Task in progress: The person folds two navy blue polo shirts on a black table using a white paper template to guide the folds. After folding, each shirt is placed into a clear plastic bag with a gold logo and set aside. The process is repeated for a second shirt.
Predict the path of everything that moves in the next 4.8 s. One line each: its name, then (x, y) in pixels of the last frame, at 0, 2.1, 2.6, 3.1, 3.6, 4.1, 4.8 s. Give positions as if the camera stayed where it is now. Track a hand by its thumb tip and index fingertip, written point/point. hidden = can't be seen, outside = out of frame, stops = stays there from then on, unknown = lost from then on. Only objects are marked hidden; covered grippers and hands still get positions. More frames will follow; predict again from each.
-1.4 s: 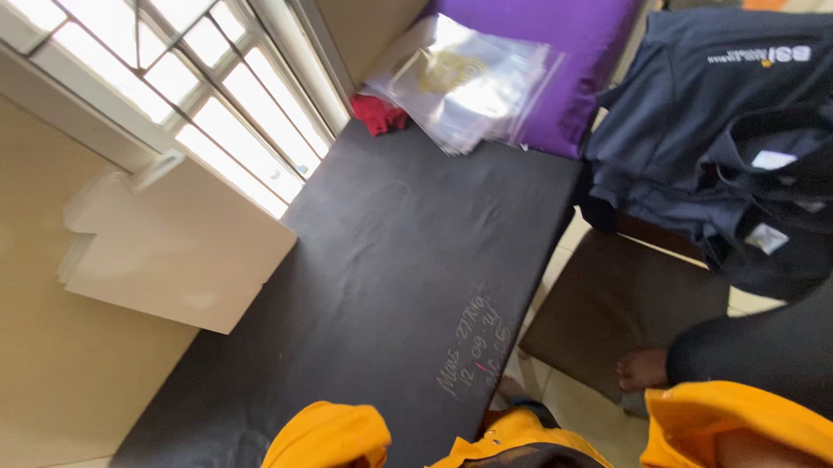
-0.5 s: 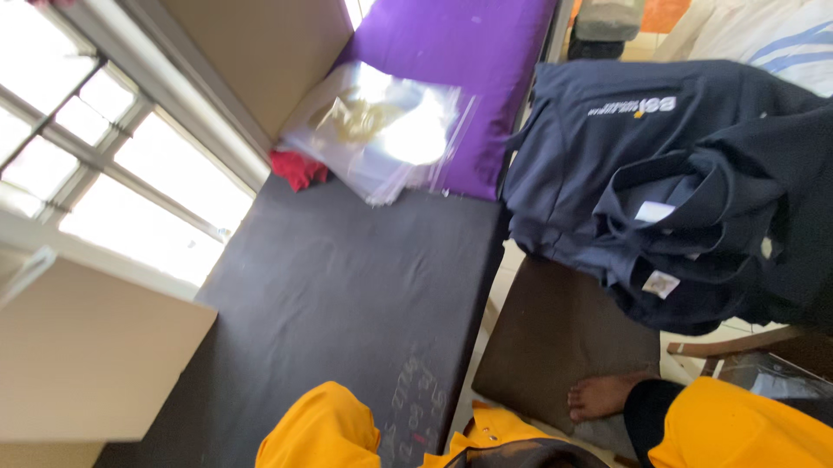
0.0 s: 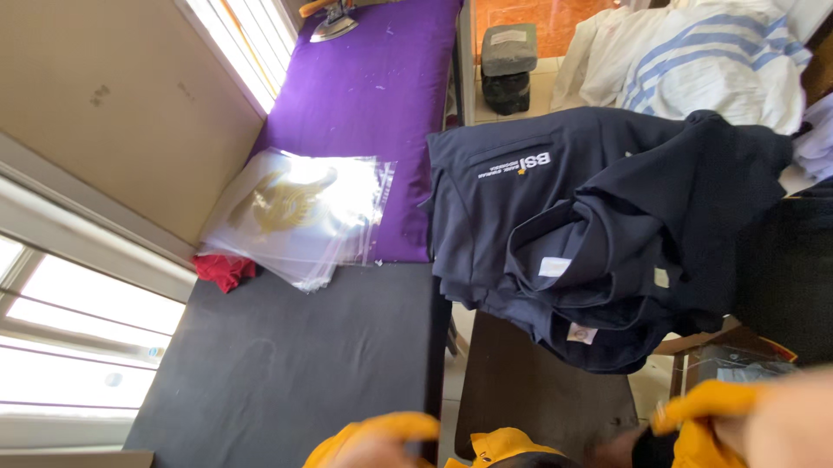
navy blue polo shirt: (599, 208) hidden outside outside outside outside outside

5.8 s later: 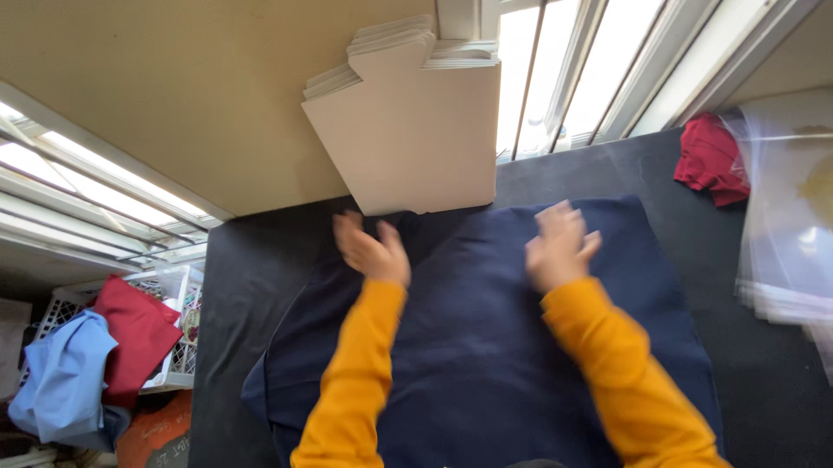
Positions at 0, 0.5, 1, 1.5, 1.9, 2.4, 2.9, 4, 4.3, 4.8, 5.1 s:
navy blue polo shirt: (475, 338) (472, 361) (487, 366) (495, 355) (472, 332) (442, 339) (461, 301) (493, 326) (497, 331) (499, 342) (496, 331)
white paper folding template: (410, 130) (410, 130) (410, 130) (410, 130) (410, 130) (400, 122) (395, 90) (517, 318) (518, 324) (420, 331) (382, 326)
left hand: (391, 227)/(349, 216) (415, 332)/(391, 305) (463, 376)/(448, 339) (389, 267)/(376, 243) (398, 229)/(381, 195) (275, 395)/(266, 380) (266, 346)/(246, 336) (300, 370)/(272, 356) (282, 342)/(272, 340) (274, 351)/(271, 339) (269, 359)/(272, 339)
right hand: (533, 247)/(538, 219) (654, 377)/(701, 362) (592, 433)/(612, 405) (613, 335)/(633, 301) (476, 119)/(477, 76) (449, 92)/(454, 62) (464, 158)/(460, 134) (558, 354)/(622, 315) (587, 345)/(606, 317) (511, 319)/(511, 289) (472, 307)/(471, 276)

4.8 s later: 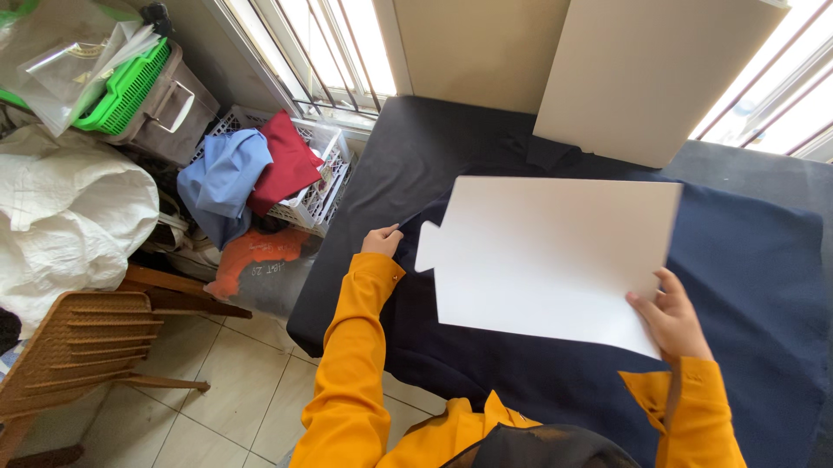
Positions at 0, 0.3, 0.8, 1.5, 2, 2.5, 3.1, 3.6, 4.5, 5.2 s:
navy blue polo shirt: (605, 312) (609, 301) (607, 302) (609, 318) (606, 316) (606, 321) (622, 312) (612, 293) (618, 303) (610, 293)
white paper folding template: (553, 260) (521, 241) (513, 257) (491, 276) (489, 275) (524, 271) stops
left hand: (402, 227)/(399, 218) (396, 231)/(400, 219) (406, 238)/(396, 216) (419, 368)/(407, 352) (431, 424)/(424, 409) (402, 414)/(397, 406) (430, 264)/(413, 230) (436, 272)/(422, 268) (446, 266)/(430, 250) (414, 300)/(375, 285)
right hand: (632, 296)/(641, 272) (597, 269)/(606, 244) (579, 296)/(595, 273) (538, 311)/(573, 311) (540, 311)/(566, 329) outside/(592, 445) (793, 427)/(809, 429) (795, 394)/(802, 405) (619, 381)/(636, 351) (794, 428)/outside

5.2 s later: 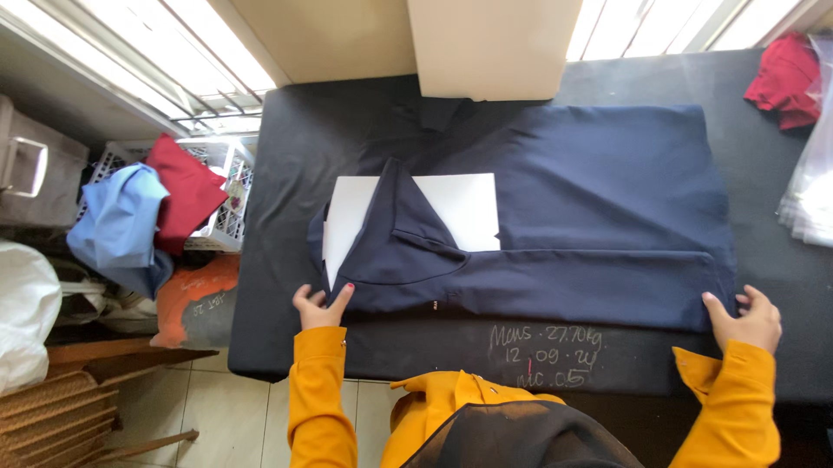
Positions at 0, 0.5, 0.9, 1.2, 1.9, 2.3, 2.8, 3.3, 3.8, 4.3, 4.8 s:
navy blue polo shirt: (527, 221) (525, 240) (526, 240) (528, 237) (529, 233) (530, 238) (549, 237) (536, 247) (527, 257) (516, 285) (514, 280)
left hand: (349, 284)/(308, 280) (349, 306)/(313, 298) (380, 275)/(376, 270) (369, 248)/(396, 261) (351, 238)/(380, 248) (371, 260)/(350, 225) (353, 208)/(353, 191) (372, 158)/(352, 142) (382, 124)/(375, 125) (357, 305)/(373, 303) (459, 237)/(457, 207)
right hand: (702, 291)/(746, 286) (711, 308)/(744, 306) (457, 285)/(455, 248) (422, 243)/(416, 211) (451, 290)/(426, 285) (477, 280)/(447, 267) (481, 221)/(472, 196) (560, 167)/(550, 147) (654, 157)/(660, 149) (729, 306)/(717, 297) (535, 228)/(551, 200)

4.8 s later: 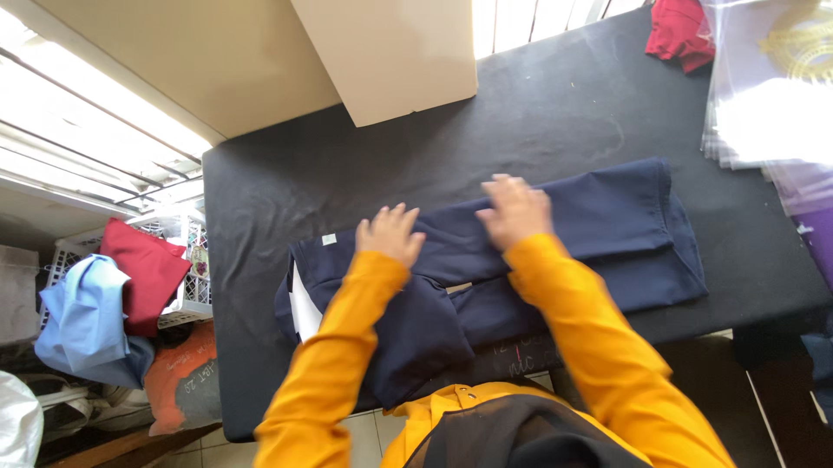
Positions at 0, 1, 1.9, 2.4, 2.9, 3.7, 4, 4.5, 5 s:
navy blue polo shirt: (482, 266) (491, 261) (492, 259) (491, 262) (487, 267) (469, 260) (404, 259) (388, 261) (369, 289)
left hand: (419, 239)/(411, 212) (350, 360)/(367, 321) (342, 288)/(341, 303) (421, 297)/(415, 268) (437, 319)/(426, 286) (440, 300)/(425, 280) (332, 330)/(348, 319) (356, 325)/(350, 324) (314, 344)/(317, 347)
right hand: (488, 213)/(495, 183) (465, 321)/(433, 320) (445, 269)/(452, 242) (510, 237)/(521, 213) (644, 233)/(691, 225) (563, 207)/(576, 193) (349, 276)/(356, 244) (298, 305)/(307, 275) (291, 267)/(273, 251)

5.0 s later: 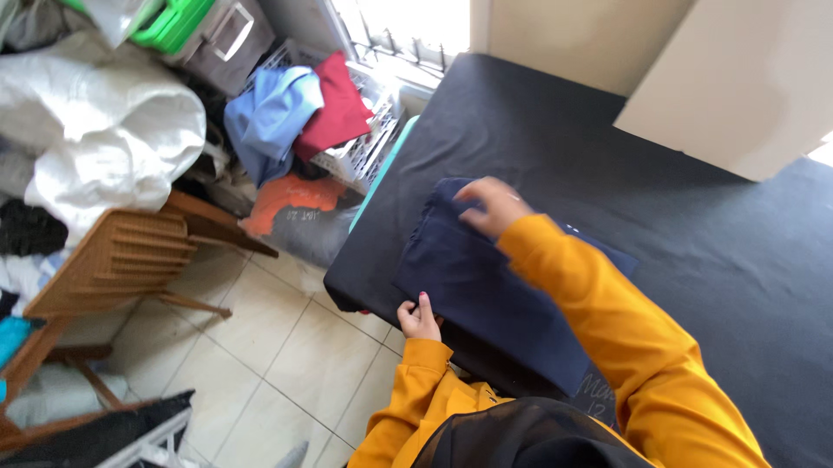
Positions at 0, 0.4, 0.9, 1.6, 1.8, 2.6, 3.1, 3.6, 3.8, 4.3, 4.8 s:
navy blue polo shirt: (501, 286) (496, 279) (524, 274) (507, 276) (496, 252) (506, 242) (501, 238) (683, 326) (674, 356) (662, 353) (666, 356)
white paper folding template: (450, 251) (450, 251) (450, 251) (440, 239) (438, 201) hidden hidden hidden hidden hidden hidden
left hand: (419, 287)/(416, 289) (444, 295)/(426, 275) (451, 304)/(444, 296) (437, 284)/(425, 277) (426, 250)/(415, 250) (440, 306)/(454, 287) (459, 250)/(446, 240) (601, 320)/(592, 297) (612, 347)/(599, 299) (617, 293)/(604, 262) (709, 458)/(750, 437)
right hand: (461, 218)/(457, 195) (476, 201)/(471, 181) (522, 197)/(515, 188) (469, 201)/(474, 188) (481, 163)/(492, 139) (585, 317)/(580, 296) (549, 265)/(566, 252) (720, 406)/(744, 404) (714, 439)/(756, 442) (705, 441)/(723, 442) (700, 428)/(713, 429)

